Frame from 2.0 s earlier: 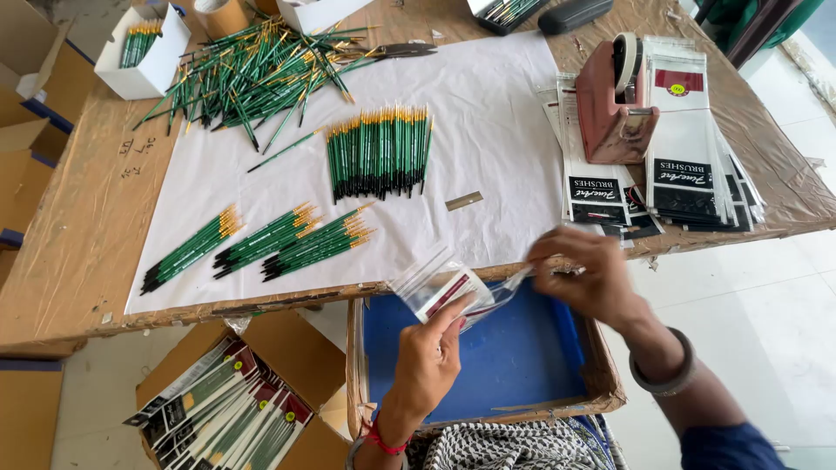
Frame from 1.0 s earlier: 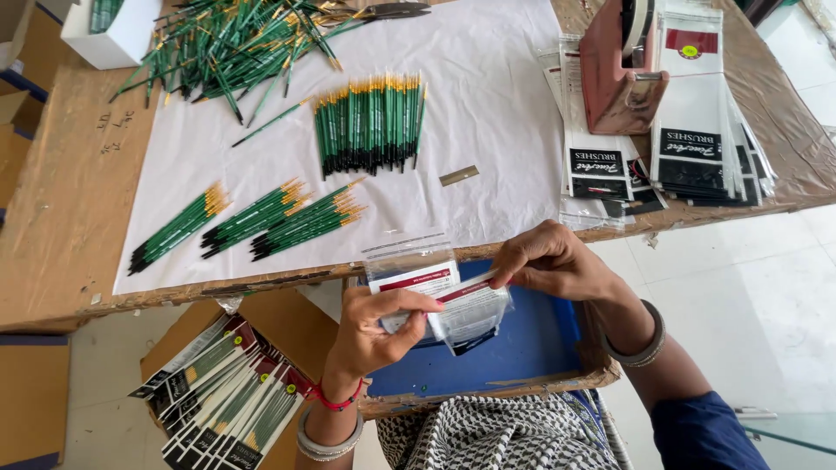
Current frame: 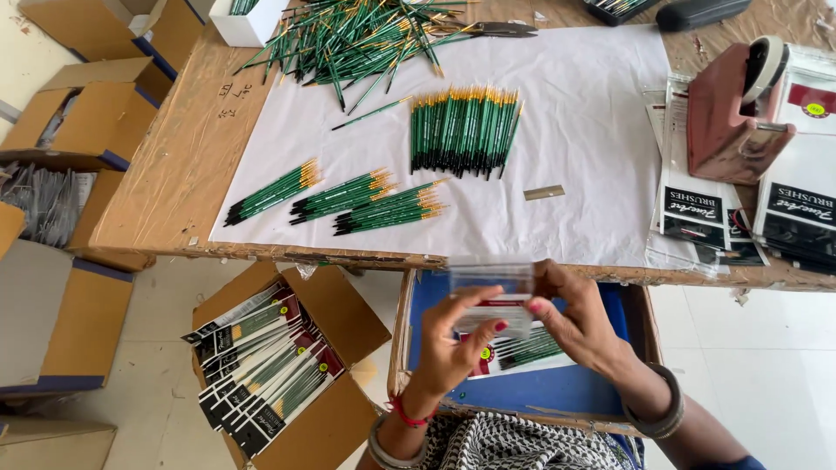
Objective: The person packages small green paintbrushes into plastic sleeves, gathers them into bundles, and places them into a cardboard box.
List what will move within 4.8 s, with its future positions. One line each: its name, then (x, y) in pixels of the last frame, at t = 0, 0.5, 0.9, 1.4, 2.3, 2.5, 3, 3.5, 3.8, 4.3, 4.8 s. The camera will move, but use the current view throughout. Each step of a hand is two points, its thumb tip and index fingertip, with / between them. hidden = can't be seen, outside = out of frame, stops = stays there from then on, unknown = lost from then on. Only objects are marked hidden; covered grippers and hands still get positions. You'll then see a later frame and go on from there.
printed plastic brush sleeve: (492, 307) (519, 353) (509, 344) (519, 340) (486, 293) (484, 287) (483, 292) (498, 309) (497, 309) (505, 304) (492, 343)
printed plastic brush sleeve: hidden hidden hidden hidden hidden hidden hidden hidden hidden (471, 257) (460, 280)
small bundle of green paintbrushes: (388, 210) (388, 210) (400, 218) (397, 235) (522, 238) (563, 231) (524, 238) (520, 238) hidden hidden hidden
left hand: (505, 325)/(499, 293) (513, 370)/(514, 359) (506, 370)/(506, 356) (512, 369)/(512, 354) (496, 313)/(499, 295) (490, 307)/(487, 294) (493, 313)/(492, 299) (495, 310)/(488, 301) (488, 299)/(480, 296) (478, 301)/(435, 238) (473, 301)/(483, 288)
right hand: (528, 300)/(522, 287) (460, 258)/(450, 244) (426, 233)/(433, 194) (427, 232)/(421, 225) (480, 246)/(505, 269) (523, 230)/(527, 261) (482, 232)/(497, 271) (482, 228)/(493, 243) (495, 255)/(474, 257) (510, 347)/(505, 330) (505, 336)/(491, 350)

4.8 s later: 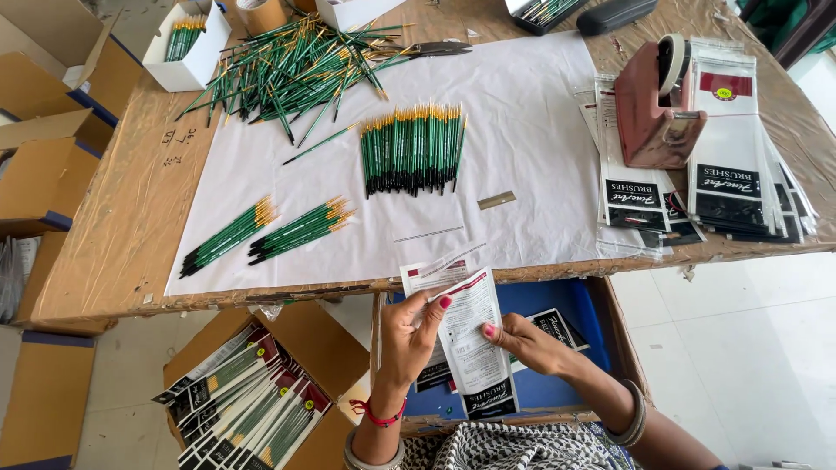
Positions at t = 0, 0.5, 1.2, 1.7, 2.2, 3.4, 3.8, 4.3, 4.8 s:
printed plastic brush sleeve: (473, 339) (448, 294) (468, 293) (490, 337) (480, 306) (500, 334) stops
printed plastic brush sleeve: (431, 281) (426, 270) (439, 274) (441, 300) (430, 288) (420, 331) (414, 327) (414, 273) (413, 287)
small bundle of green paintbrushes: (300, 231) (300, 231) (300, 231) (300, 231) (300, 231) (286, 227) (302, 223) (479, 196) (413, 257)
left hand: (447, 299)/(455, 285) (453, 302)/(450, 278) (458, 301)/(462, 275) (447, 341)/(456, 336) (456, 318)/(445, 313) (431, 361)/(431, 351) (433, 358)/(432, 350) (427, 296)/(422, 271) (432, 295)/(421, 289)
right hand: (484, 331)/(473, 347) (457, 299)/(446, 274) (516, 292)/(508, 275) (524, 309)/(521, 313) (509, 333)/(504, 265) (305, 238)/(295, 207) (324, 230)/(326, 220) (510, 174)/(486, 229) (384, 232)/(392, 242)

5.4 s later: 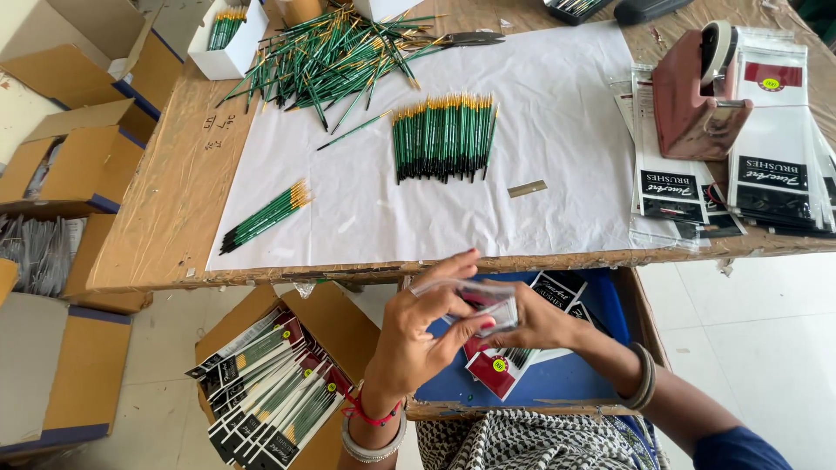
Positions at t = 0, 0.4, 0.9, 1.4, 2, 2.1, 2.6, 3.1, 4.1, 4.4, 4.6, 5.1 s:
printed plastic brush sleeve: (483, 307) (503, 307) (493, 322) (494, 313) (501, 319) (501, 321) (497, 318) (490, 311) (523, 335) (520, 340) (520, 338) (503, 334)
small bundle of green paintbrushes: (265, 218) (265, 218) (265, 218) (265, 218) (265, 218) (265, 218) (265, 218) (265, 218) (275, 211) (279, 214) (275, 215) (267, 196)
left hand: (489, 319)/(474, 312) (505, 303)/(484, 300) (492, 291)/(484, 263) (492, 285)/(494, 272) (485, 296)/(489, 271) (485, 297)/(490, 272) (474, 302)/(475, 296) (473, 303)/(471, 294) (263, 230)/(253, 214) (269, 231)/(262, 218) (265, 228)/(258, 218) (262, 218)/(257, 210)
right hand: (482, 351)/(460, 296) (500, 345)/(490, 313) (503, 341)/(499, 342) (502, 279)/(497, 263) (666, 209)/(658, 201) (668, 224)/(653, 208) (537, 288)/(532, 287) (522, 306)/(522, 297) (536, 353)/(510, 317) (526, 353)/(502, 319) (530, 355)/(508, 322) (533, 336)/(515, 308)

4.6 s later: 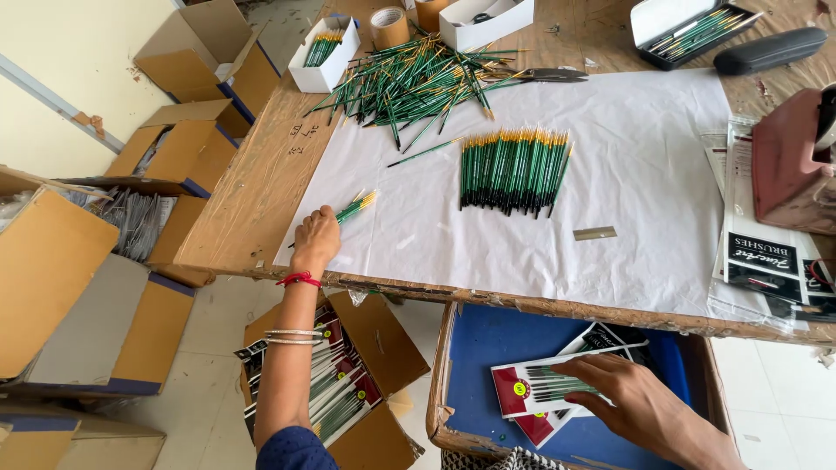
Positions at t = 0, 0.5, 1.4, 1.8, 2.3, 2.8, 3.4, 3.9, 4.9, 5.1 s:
printed plastic brush sleeve: (559, 381) (543, 373) (569, 397) stops
printed plastic brush sleeve: hidden hidden outside outside outside outside outside outside (696, 317) (634, 314)
small bundle of green paintbrushes: (340, 215) (337, 198) (686, 240) (671, 222) outside outside outside outside (817, 364) (688, 363)
left hand: (327, 226)/(323, 216) (328, 216)/(324, 208) (542, 287)/(535, 273) (541, 303)/(534, 291) (637, 305)/(637, 297) outside (819, 320)/(835, 289) outside (552, 358)/(532, 280) (544, 376)/(529, 301)
right hand: (572, 400)/(553, 362) (580, 382)/(564, 348) (650, 209)/(649, 246) (622, 204)/(632, 243) (804, 302)/(770, 338) outside outside outside (689, 332)/(682, 327) (610, 353)/(608, 345)

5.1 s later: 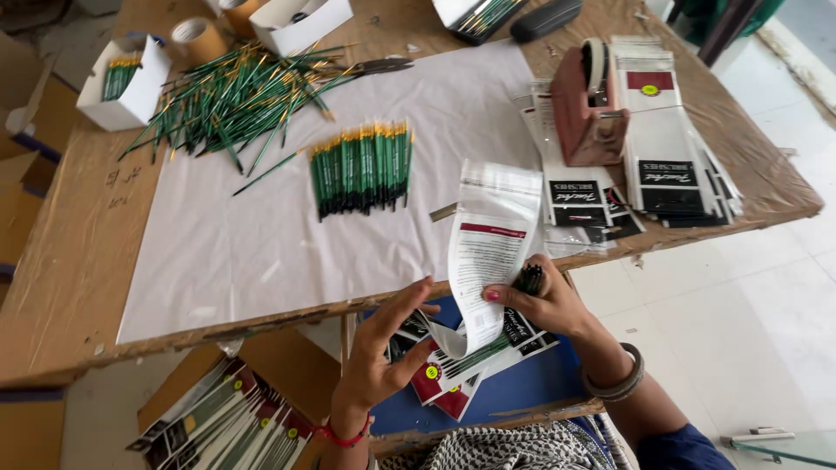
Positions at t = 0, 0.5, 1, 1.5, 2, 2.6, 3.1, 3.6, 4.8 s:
printed plastic brush sleeve: (490, 255) (445, 325) (437, 307) (429, 291) (426, 288) (442, 338) (402, 298) (428, 296) (467, 297)
printed plastic brush sleeve: hidden hidden hidden hidden (402, 258) (398, 289) (382, 283) (397, 290) (412, 285)
small bundle of green paintbrushes: (528, 282) (483, 316) (482, 283) (466, 268) hidden hidden hidden hidden hidden
left hand: (433, 336)/(399, 274) (439, 311)/(414, 286) (453, 338)/(448, 314) (453, 325)/(447, 313) (429, 306)/(422, 300) (403, 306)/(398, 281) (416, 307)/(414, 285) (428, 316)/(424, 286) (436, 318)/(436, 300)
right hand: (488, 295)/(485, 288) (464, 342)/(477, 332) (446, 282)/(456, 294) (421, 281)/(430, 294) (503, 291)/(492, 251) (454, 341)/(443, 332) (424, 303)/(413, 283) (570, 214)/(564, 213) (490, 282)/(483, 284)

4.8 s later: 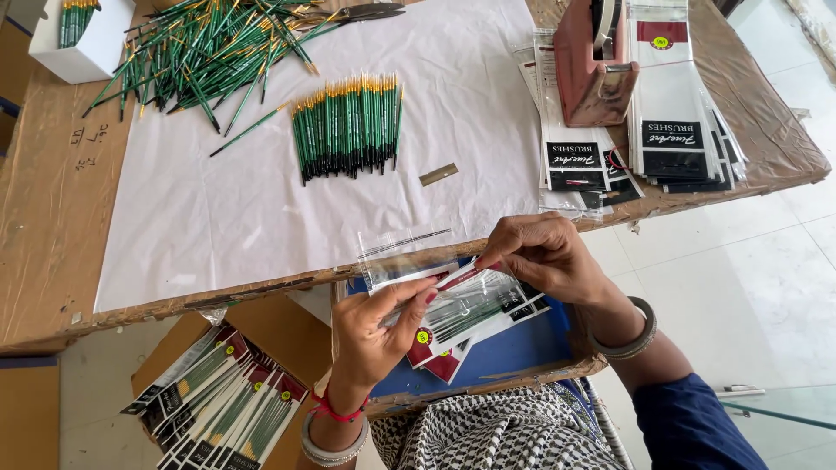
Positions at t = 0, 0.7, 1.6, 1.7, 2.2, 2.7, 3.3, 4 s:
printed plastic brush sleeve: (464, 281) (446, 288) (448, 317) stops
printed plastic brush sleeve: (405, 265) (394, 285) (403, 289) (435, 328) (474, 357) stops
large bunch of green paintbrushes: (387, 124) (387, 124) hidden hidden hidden (378, 152) (437, 144) (422, 204)
left hand: (431, 299)/(431, 281) (424, 298)/(416, 288) (300, 290)/(275, 275) (257, 285)/(234, 279) (314, 245)/(310, 235) (332, 238)/(336, 231) (335, 226)/(338, 220) (433, 225)/(435, 219)
right hand: (490, 263)/(482, 265) (481, 264)/(477, 261) (445, 300)/(428, 274) (469, 317)/(450, 298) (441, 263)/(439, 259) (360, 127)/(396, 121) (422, 165)/(417, 128) (418, 243)/(413, 242)

